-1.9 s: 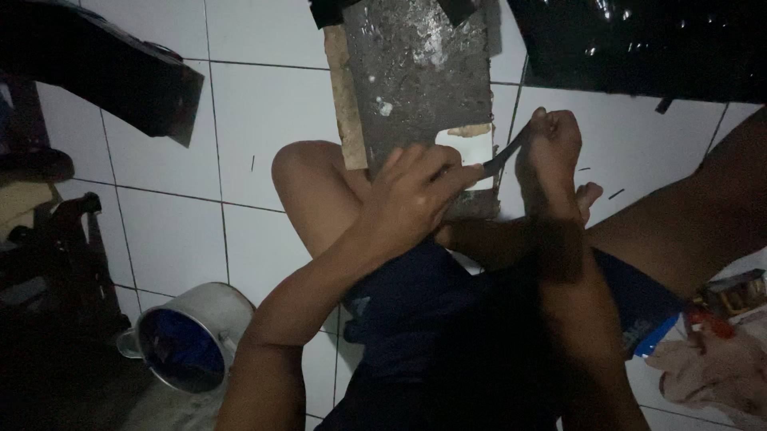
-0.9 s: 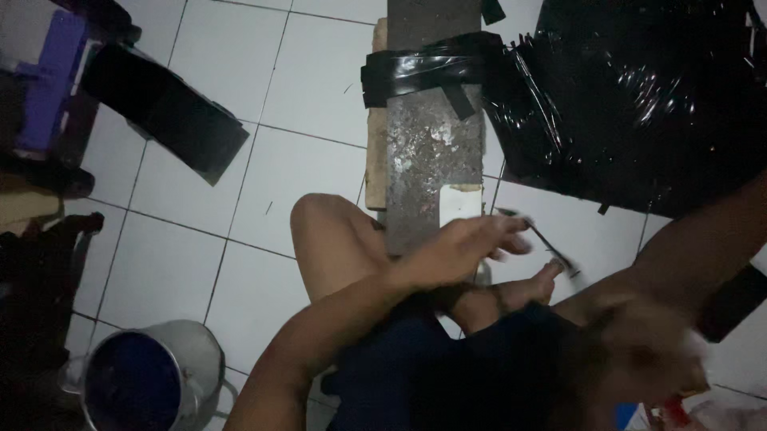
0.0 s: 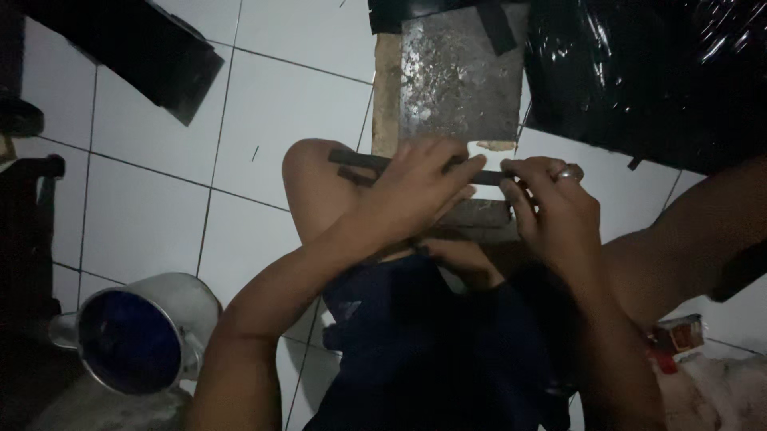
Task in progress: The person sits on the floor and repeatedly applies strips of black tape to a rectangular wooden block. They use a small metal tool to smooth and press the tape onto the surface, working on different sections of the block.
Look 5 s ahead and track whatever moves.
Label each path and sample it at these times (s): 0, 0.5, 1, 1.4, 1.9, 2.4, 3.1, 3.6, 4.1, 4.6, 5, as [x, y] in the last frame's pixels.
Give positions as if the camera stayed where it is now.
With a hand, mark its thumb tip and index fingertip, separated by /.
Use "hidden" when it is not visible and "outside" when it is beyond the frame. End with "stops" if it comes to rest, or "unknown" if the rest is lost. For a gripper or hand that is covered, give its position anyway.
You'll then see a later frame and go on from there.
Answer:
black tape strip: [413, 168] [411, 173] [418, 183] [427, 191] [494, 192] [505, 191] [514, 183] [606, 186] hidden hidden hidden
left hand: [468, 194]/[482, 161] [462, 207]/[485, 185] [471, 208]/[493, 188] [458, 206]/[491, 185] [466, 204]/[489, 191] [467, 203]/[492, 189] [469, 205]/[506, 188] [479, 211]/[505, 186] [489, 165]/[499, 144] [472, 11]/outside [445, 152]/[471, 134]
right hand: [505, 185]/[507, 164] [514, 196]/[510, 183] [541, 186]/[537, 166] [526, 171]/[520, 185] [534, 161]/[528, 179] [543, 148]/[538, 161] [543, 153]/[538, 164] [675, 192]/[667, 192] [723, 87]/[736, 80] [684, 166]/[684, 164] [584, 182]/[590, 172]

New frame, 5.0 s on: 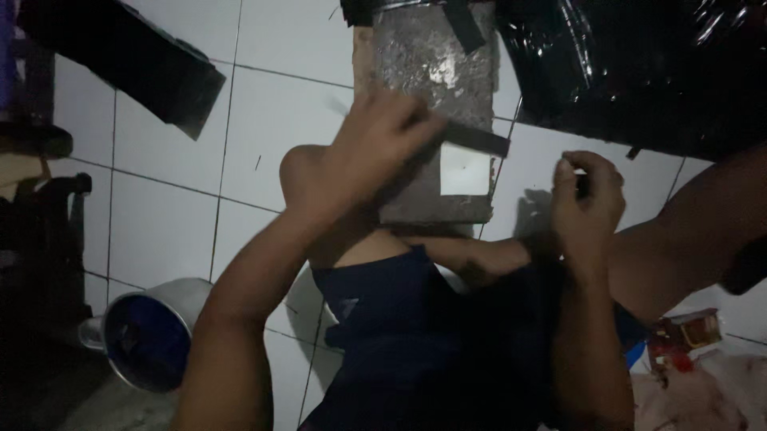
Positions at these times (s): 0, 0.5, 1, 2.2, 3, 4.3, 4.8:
black tape strip: [453, 133] [451, 179] [418, 179] [472, 175] [488, 174] [581, 176] [429, 179]
left hand: [416, 141]/[438, 122] [434, 191]/[443, 160] [453, 189]/[462, 172] [450, 211]/[467, 173] [452, 190]/[470, 175] [481, 212]/[488, 162] [428, 191]/[465, 152]
right hand: [563, 164]/[570, 154] [487, 170]/[489, 152] [487, 183]/[481, 166] [499, 153]/[495, 167] [522, 147]/[518, 161] [720, 238]/[676, 231] [476, 239]/[484, 228]

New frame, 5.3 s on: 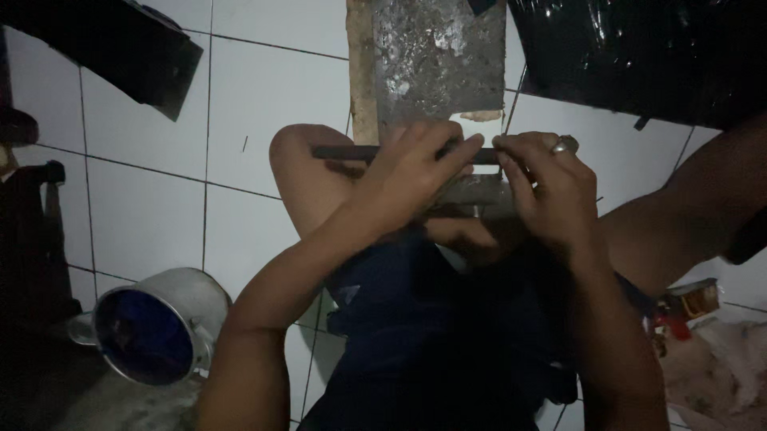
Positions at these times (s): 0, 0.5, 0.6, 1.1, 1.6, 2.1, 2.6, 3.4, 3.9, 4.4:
black tape strip: [407, 154] [403, 155] [403, 154] [403, 153] [410, 169] [489, 155] [506, 152] [516, 140] [518, 135] [597, 113]
left hand: [466, 172]/[482, 139] [475, 171]/[486, 144] [474, 172]/[484, 149] [457, 183]/[485, 158] [481, 169]/[495, 149] [461, 172]/[484, 156] [468, 169]/[490, 153] [473, 172]/[492, 154] [477, 180]/[510, 148] [478, 168]/[507, 136]
right hand: [504, 159]/[498, 139] [508, 163]/[508, 152] [510, 163]/[507, 153] [538, 177]/[515, 161] [512, 135]/[510, 148] [525, 124]/[522, 142] [540, 108]/[536, 125] [550, 94]/[547, 106] [544, 98]/[535, 109] [750, 130]/[730, 132]

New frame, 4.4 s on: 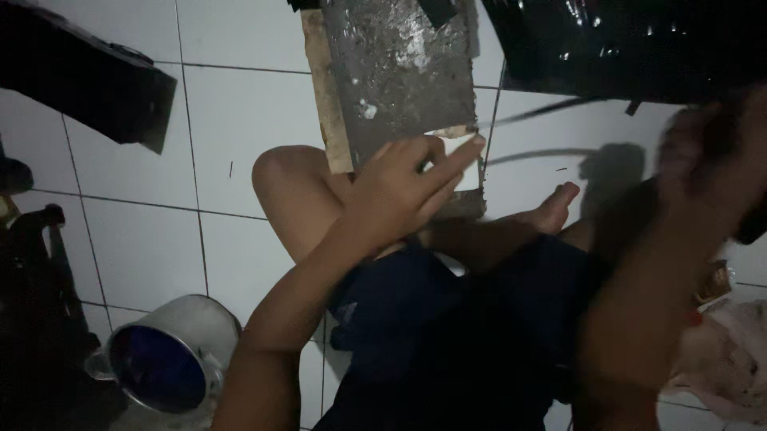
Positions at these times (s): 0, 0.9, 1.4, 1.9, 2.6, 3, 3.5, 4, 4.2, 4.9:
black tape strip: hidden hidden [415, 65] [437, 168] [406, 177] [414, 174] [471, 162] [488, 160] [493, 156] [504, 145]
left hand: [454, 178]/[476, 145] outside [399, 65]/[416, 43] [423, 206]/[433, 161] [442, 182]/[456, 169] [445, 188]/[465, 162] [441, 180]/[463, 162] [446, 179]/[467, 163] [446, 178]/[467, 163] [456, 176]/[474, 156]
right hand: [730, 106]/[711, 109] [632, 147]/[640, 147] [572, 163]/[575, 160] [484, 171]/[480, 144] [488, 191]/[479, 163] [513, 154]/[508, 140] [500, 134]/[495, 151] [523, 123]/[519, 139] [530, 118]/[523, 133] [540, 115]/[530, 125]

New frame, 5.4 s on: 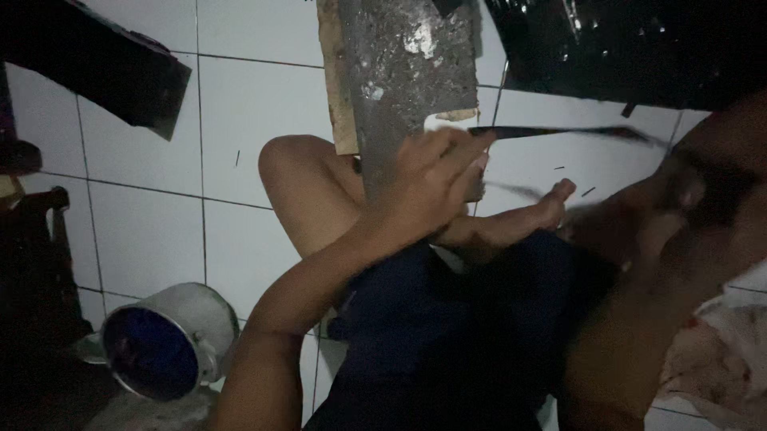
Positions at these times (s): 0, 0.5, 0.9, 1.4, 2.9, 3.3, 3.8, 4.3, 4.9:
black tape strip: [563, 131] [395, 155] [389, 154] [385, 159] [475, 158] [491, 152] [499, 145] [509, 137] hidden
left hand: [485, 168]/[493, 139] [422, 169]/[432, 126] [443, 169]/[449, 129] [439, 176]/[458, 154] [431, 173]/[455, 155] [438, 172]/[459, 155] [444, 174]/[462, 156] [453, 182]/[483, 151] [449, 171]/[462, 148]
right hand: [687, 171]/[687, 167] [485, 191]/[493, 171] [475, 157]/[474, 135] [488, 160]/[478, 152] [514, 120]/[514, 136] [526, 107]/[525, 121] [534, 103]/[534, 113] [554, 99]/[545, 115] [725, 93]/[715, 95]

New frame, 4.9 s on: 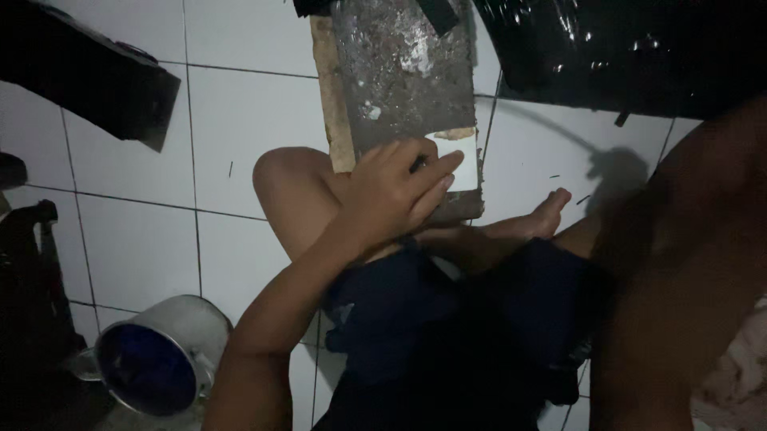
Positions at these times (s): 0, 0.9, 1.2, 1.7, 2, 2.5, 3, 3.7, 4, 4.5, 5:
black tape strip: hidden hidden outside [424, 168] [388, 174] [391, 180] [407, 183] [481, 166] [492, 161] [501, 158] [566, 150]
left hand: [446, 181]/[460, 158] outside [399, 17]/outside [388, 228]/[400, 171] [437, 181]/[450, 148] [433, 190]/[452, 173] [449, 186]/[468, 166] [436, 181]/[457, 168] [435, 183]/[458, 170] [444, 185]/[464, 170] [458, 191]/[471, 161]
right hand: [710, 94]/[700, 96] [599, 162]/[603, 158] [573, 164]/[574, 162] [474, 172]/[476, 149] [469, 171]/[468, 151] [482, 181]/[471, 167] [495, 154]/[491, 161] [521, 132]/[520, 151] [532, 131]/[528, 146] [543, 129]/[535, 141] [611, 134]/[606, 137]

